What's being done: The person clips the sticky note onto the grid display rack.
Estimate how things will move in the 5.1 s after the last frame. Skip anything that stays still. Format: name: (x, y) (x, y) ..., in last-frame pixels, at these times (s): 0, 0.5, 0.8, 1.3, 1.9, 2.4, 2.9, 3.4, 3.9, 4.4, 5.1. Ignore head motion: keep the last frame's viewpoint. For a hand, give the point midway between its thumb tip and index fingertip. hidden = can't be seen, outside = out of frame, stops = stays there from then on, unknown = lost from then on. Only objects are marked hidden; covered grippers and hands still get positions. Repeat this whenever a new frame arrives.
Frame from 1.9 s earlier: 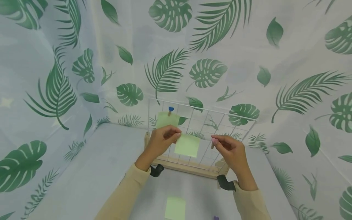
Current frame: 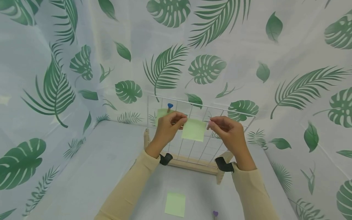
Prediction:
light green sticky note: (194, 130) (194, 128) (194, 126) (194, 126) (193, 123) stops
pink-topped wooden clip: (209, 125) (206, 121) (203, 118) (200, 116) (198, 114) stops
left hand: (193, 118) (193, 117) (193, 115) (193, 115) (193, 113) (192, 115) (190, 119) (191, 130) (190, 138) (188, 145) (186, 156)
right hand: (216, 123) (214, 118) (211, 116) (209, 114) (205, 111) (209, 114) (210, 123) (211, 134) (214, 142) (217, 150) (218, 161)

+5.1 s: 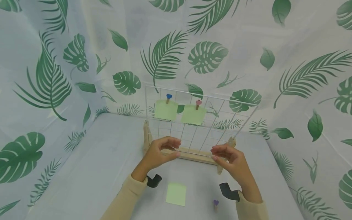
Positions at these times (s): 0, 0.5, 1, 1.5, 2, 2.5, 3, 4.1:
left hand: (186, 148) (185, 154) (185, 157) (183, 160) (184, 162) (184, 164) (184, 167) (179, 173)
right hand: (219, 153) (220, 159) (221, 162) (222, 166) (223, 169) (223, 172) (224, 174) (224, 185)

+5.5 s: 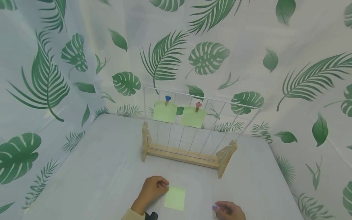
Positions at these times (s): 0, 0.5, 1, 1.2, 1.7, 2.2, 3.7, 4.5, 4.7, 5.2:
light green sticky note: (175, 199) (175, 199) (178, 200) (178, 198) (181, 194) (185, 194) (194, 182) (199, 177) (199, 174) (200, 170)
purple-topped wooden clip: (215, 210) (215, 210) (215, 209) (216, 208) (219, 200) (223, 195) (223, 183) (225, 176) (225, 172) (227, 167)
left hand: (175, 186) (174, 187) (176, 187) (176, 187) (178, 184) (182, 183) (191, 170) (196, 165) (197, 162) (199, 158)

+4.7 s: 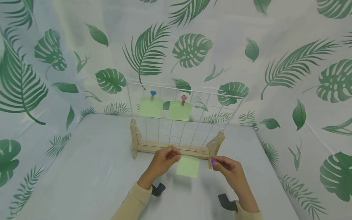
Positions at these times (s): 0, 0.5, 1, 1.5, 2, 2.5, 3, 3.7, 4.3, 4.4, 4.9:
light green sticky note: (188, 166) (189, 162) (191, 158) (195, 154) (197, 151) (199, 148) (203, 145) (206, 137) (207, 132) (208, 131) (208, 126)
purple-topped wooden clip: (212, 162) (214, 157) (216, 153) (217, 149) (217, 144) (218, 140) (220, 136) (221, 130) (223, 124) (223, 123) (226, 118)
left hand: (187, 155) (188, 151) (190, 147) (193, 143) (196, 140) (198, 138) (200, 134) (203, 127) (205, 121) (205, 120) (207, 115)
right hand: (218, 161) (219, 155) (220, 152) (222, 148) (223, 143) (224, 138) (226, 134) (228, 129) (229, 123) (230, 122) (233, 116)

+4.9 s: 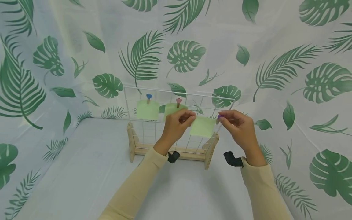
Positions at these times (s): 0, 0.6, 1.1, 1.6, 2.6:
light green sticky note: (202, 126) (203, 123) (204, 121) (205, 119) (204, 115)
purple-topped wooden clip: (218, 119) (217, 116) (215, 112) (212, 109) (209, 105)
left hand: (201, 116) (202, 113) (203, 111) (203, 110) (203, 107)
right hand: (225, 117) (224, 114) (224, 110) (221, 107) (216, 103)

